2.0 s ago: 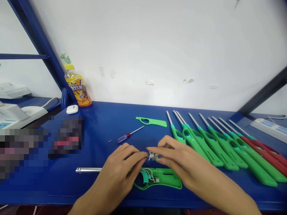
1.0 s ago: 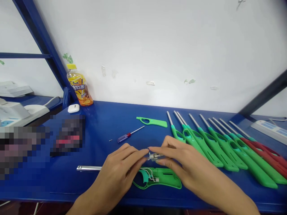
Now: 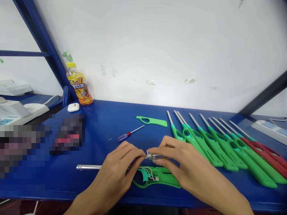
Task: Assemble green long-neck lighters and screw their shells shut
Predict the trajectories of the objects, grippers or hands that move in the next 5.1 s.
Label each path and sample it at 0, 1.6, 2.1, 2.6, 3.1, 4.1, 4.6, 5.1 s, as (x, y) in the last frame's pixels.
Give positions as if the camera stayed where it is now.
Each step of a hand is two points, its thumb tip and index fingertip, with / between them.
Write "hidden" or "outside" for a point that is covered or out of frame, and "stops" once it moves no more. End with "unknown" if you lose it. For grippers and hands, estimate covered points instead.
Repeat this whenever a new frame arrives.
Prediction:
clear lighter fuel tank: (157, 156) (162, 155) (163, 156) (169, 168) (167, 170) (167, 171) (167, 166) (167, 171)
left hand: (142, 156)/(147, 160) (141, 156)/(144, 161) (133, 153)/(144, 150) (131, 168)/(138, 166) (138, 175)/(146, 178) (137, 176)/(145, 181) (143, 180)/(146, 179) (143, 180)/(145, 181)
right hand: (157, 157)/(150, 164) (154, 165)/(145, 156) (155, 159)/(149, 155) (162, 172)/(156, 173) (166, 174)/(159, 176) (167, 174)/(158, 174) (169, 168)/(161, 169) (167, 172)/(159, 174)

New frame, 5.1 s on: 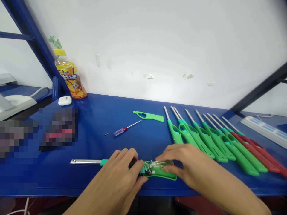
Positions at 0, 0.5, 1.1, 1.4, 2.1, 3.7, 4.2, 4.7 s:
green lighter shell cover: (149, 116) (149, 116) (149, 116) (149, 116) (149, 116) (150, 116) (162, 140) (145, 164)
left hand: (139, 173)/(141, 174) (140, 178)/(142, 175) (138, 176)/(148, 167) (138, 176)/(148, 167) (138, 177)/(147, 169) unknown
right hand: (162, 165)/(155, 167) (168, 169)/(157, 172) (168, 169)/(160, 177) (166, 165)/(165, 172) (161, 164)/(158, 169) (151, 119)/(151, 112) (173, 146)/(165, 137) (158, 170)/(151, 156)

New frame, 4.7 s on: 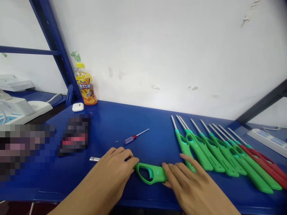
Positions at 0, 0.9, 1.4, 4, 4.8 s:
green long-neck lighter body: (141, 172) (141, 172) (141, 172) (150, 176) (149, 189)
green lighter shell cover: (157, 174) (157, 173) (158, 175) (171, 176) (166, 182)
left hand: (123, 165)/(137, 167) (120, 164)/(135, 169) (122, 165)/(137, 170) (138, 166)/(150, 163) (145, 199)/(161, 170)

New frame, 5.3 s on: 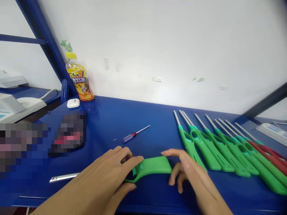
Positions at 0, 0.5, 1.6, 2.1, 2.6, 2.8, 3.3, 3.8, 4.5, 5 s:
green long-neck lighter body: (130, 173) (125, 171) (123, 172) stops
small purple and red screwdriver: (136, 134) (136, 134) (191, 121) (177, 140) (171, 138) (176, 140) (178, 139) (178, 137) (164, 129) (162, 132)
tiny screw: (115, 140) (115, 140) hidden (137, 142) (132, 137) (137, 140) (143, 149) (141, 148) hidden hidden
left hand: (128, 179)/(144, 161) (118, 160)/(133, 161) (122, 133)/(127, 134) (140, 136)/(138, 142) (134, 133)/(136, 136) (139, 136)/(139, 139) (145, 146)/(141, 151) (144, 145)/(136, 145) (137, 138)/(133, 131) (142, 144)/(141, 137)
right hand: (182, 158)/(163, 155) (160, 157)/(154, 161) (196, 117)/(204, 95) (186, 136)/(191, 135) (186, 136)/(190, 138) (191, 135)/(193, 137) (197, 131)/(189, 125) (214, 131)/(192, 111) (193, 134)/(182, 111) (213, 126)/(182, 113)

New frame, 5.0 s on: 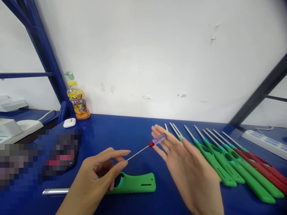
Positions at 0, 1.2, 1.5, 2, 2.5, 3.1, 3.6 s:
small purple and red screwdriver: (148, 146) (147, 145) (148, 145) (148, 146) (134, 152) stops
left hand: (129, 158)/(131, 152) (126, 154)/(115, 133) (126, 154)/(117, 135) (127, 155)/(123, 143) (119, 158)/(122, 158) (119, 154)/(121, 156) (117, 153)/(120, 154)
right hand: (183, 137)/(161, 128) (189, 133)/(160, 127) (179, 134)/(159, 128) (164, 137)/(156, 128) (156, 149)/(150, 136) (177, 161)/(180, 122) (171, 158)/(172, 130)

